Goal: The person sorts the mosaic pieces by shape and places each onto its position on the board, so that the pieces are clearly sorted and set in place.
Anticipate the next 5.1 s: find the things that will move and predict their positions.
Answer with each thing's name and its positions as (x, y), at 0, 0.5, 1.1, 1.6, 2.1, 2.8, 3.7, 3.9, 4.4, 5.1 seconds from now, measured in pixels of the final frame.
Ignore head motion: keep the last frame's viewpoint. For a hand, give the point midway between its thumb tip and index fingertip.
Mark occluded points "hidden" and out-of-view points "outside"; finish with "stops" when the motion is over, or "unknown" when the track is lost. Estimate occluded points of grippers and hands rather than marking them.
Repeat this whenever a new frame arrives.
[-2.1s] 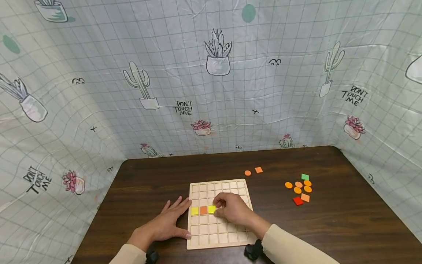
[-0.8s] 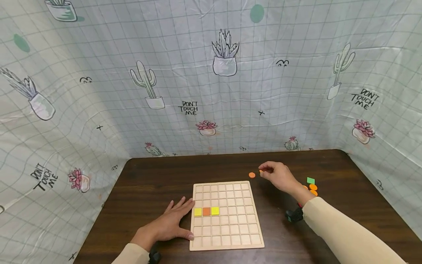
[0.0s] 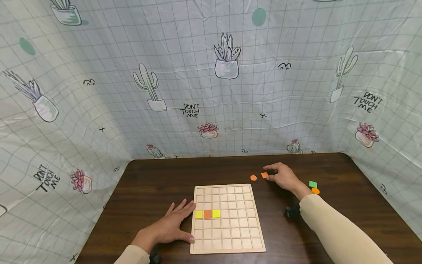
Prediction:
orange square tile: (264, 175) (265, 176) (265, 174) (262, 175) (259, 179) (252, 185) (244, 196) (242, 198) (232, 203) (226, 211)
right hand: (265, 172) (266, 175) (266, 173) (262, 174) (260, 179) (254, 184) (246, 195) (244, 197) (235, 202) (228, 211)

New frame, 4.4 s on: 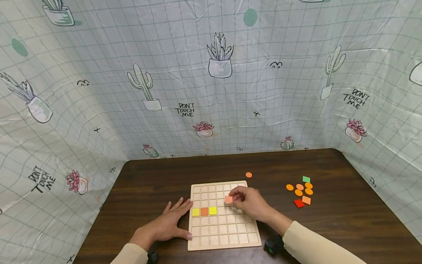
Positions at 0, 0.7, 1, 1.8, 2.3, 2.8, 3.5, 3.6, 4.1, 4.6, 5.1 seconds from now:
orange square tile: (228, 199) (222, 208) stops
right hand: (231, 199) (224, 207) (224, 208) (223, 209) (224, 209) (225, 208) (229, 203) (233, 200) (255, 194) (283, 191) (300, 199)

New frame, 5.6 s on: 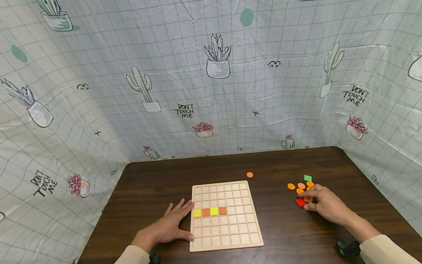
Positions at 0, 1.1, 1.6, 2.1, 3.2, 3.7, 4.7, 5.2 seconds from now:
red square tile: (301, 202) (294, 192) (284, 190) (273, 190) (246, 195) (237, 201) (231, 209) (231, 210)
right hand: (300, 201) (294, 193) (286, 190) (275, 189) (248, 194) (240, 200) (234, 209) (234, 210)

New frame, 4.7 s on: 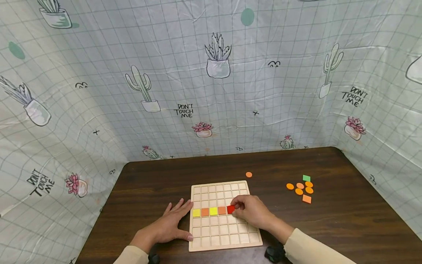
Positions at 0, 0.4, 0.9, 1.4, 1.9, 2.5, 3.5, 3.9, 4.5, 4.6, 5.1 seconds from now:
right hand: (233, 209) (233, 210) (233, 210) (232, 209) (235, 205) (251, 194) (299, 192) (306, 198) stops

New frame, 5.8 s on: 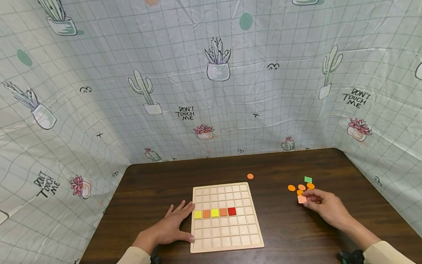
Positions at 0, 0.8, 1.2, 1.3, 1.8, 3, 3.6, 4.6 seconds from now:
orange square tile: (302, 199) (283, 200) (273, 199) (271, 200) (257, 199) (240, 209) stops
right hand: (302, 198) (283, 199) (273, 199) (271, 198) (257, 199) (242, 208) stops

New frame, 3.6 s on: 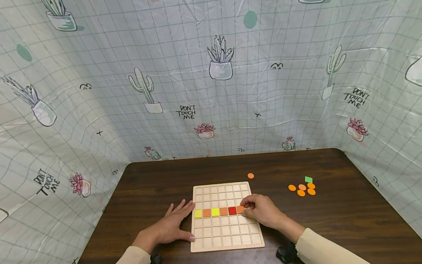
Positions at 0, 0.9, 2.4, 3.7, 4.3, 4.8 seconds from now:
right hand: (243, 208) (243, 208) (291, 174) (308, 171) stops

